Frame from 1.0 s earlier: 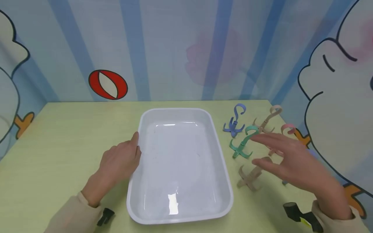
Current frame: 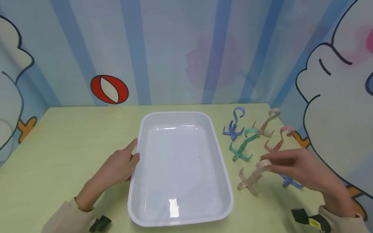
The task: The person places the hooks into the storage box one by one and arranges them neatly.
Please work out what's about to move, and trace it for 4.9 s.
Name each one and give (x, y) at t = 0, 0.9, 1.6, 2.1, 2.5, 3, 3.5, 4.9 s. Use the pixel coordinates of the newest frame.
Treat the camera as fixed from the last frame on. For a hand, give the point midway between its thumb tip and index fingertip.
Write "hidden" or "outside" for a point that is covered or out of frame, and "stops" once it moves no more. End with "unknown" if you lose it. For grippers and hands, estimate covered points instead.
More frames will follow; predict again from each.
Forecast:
beige plastic claw hook: (254, 177) (257, 172) (250, 165) (249, 157) (246, 153) (243, 149) (228, 148) (198, 148)
right hand: (258, 158) (257, 150) (252, 139) (249, 129) (247, 124) (243, 118) (230, 116) (201, 119)

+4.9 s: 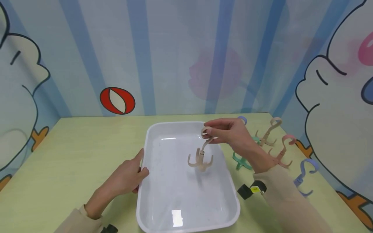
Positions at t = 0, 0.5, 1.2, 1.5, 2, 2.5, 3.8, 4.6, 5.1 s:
beige plastic claw hook: (201, 154) (195, 154) (187, 152) (184, 151) (180, 149) (177, 148) (172, 144) (168, 142) (165, 139)
right hand: (204, 128) (197, 128) (189, 126) (186, 125) (181, 123) (179, 123) (174, 120) (168, 121) (165, 120)

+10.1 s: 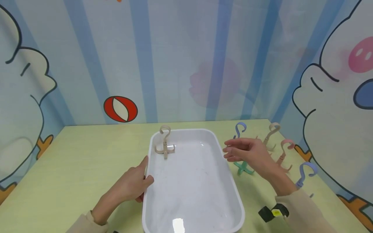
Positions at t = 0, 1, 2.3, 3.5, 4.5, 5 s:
right hand: (223, 144) (234, 150) (258, 166) (292, 181) (304, 171) (299, 166)

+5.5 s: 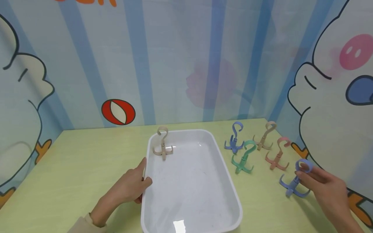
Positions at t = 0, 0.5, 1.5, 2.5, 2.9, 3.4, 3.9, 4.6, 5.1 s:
blue plastic claw hook: (297, 179) (296, 179) (295, 180) (285, 174) (278, 173) (268, 168) (258, 164) (244, 159) (235, 156)
right hand: (296, 163) (290, 163) (284, 161) (278, 156) (273, 153) (264, 148) (254, 146) (241, 142) (234, 139)

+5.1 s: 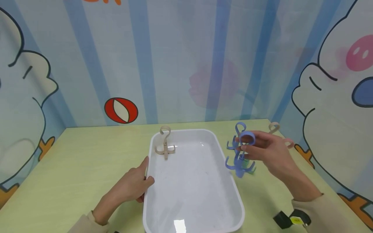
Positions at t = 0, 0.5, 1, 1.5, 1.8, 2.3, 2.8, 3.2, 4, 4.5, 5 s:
blue plastic claw hook: (241, 157) (230, 154) (221, 152) (215, 151) (212, 150) (208, 151) (204, 148) (202, 148) (198, 145) (195, 143) (194, 142)
right hand: (237, 139) (225, 138) (216, 137) (211, 136) (208, 135) (204, 136) (200, 134) (198, 133) (193, 131) (191, 130) (190, 129)

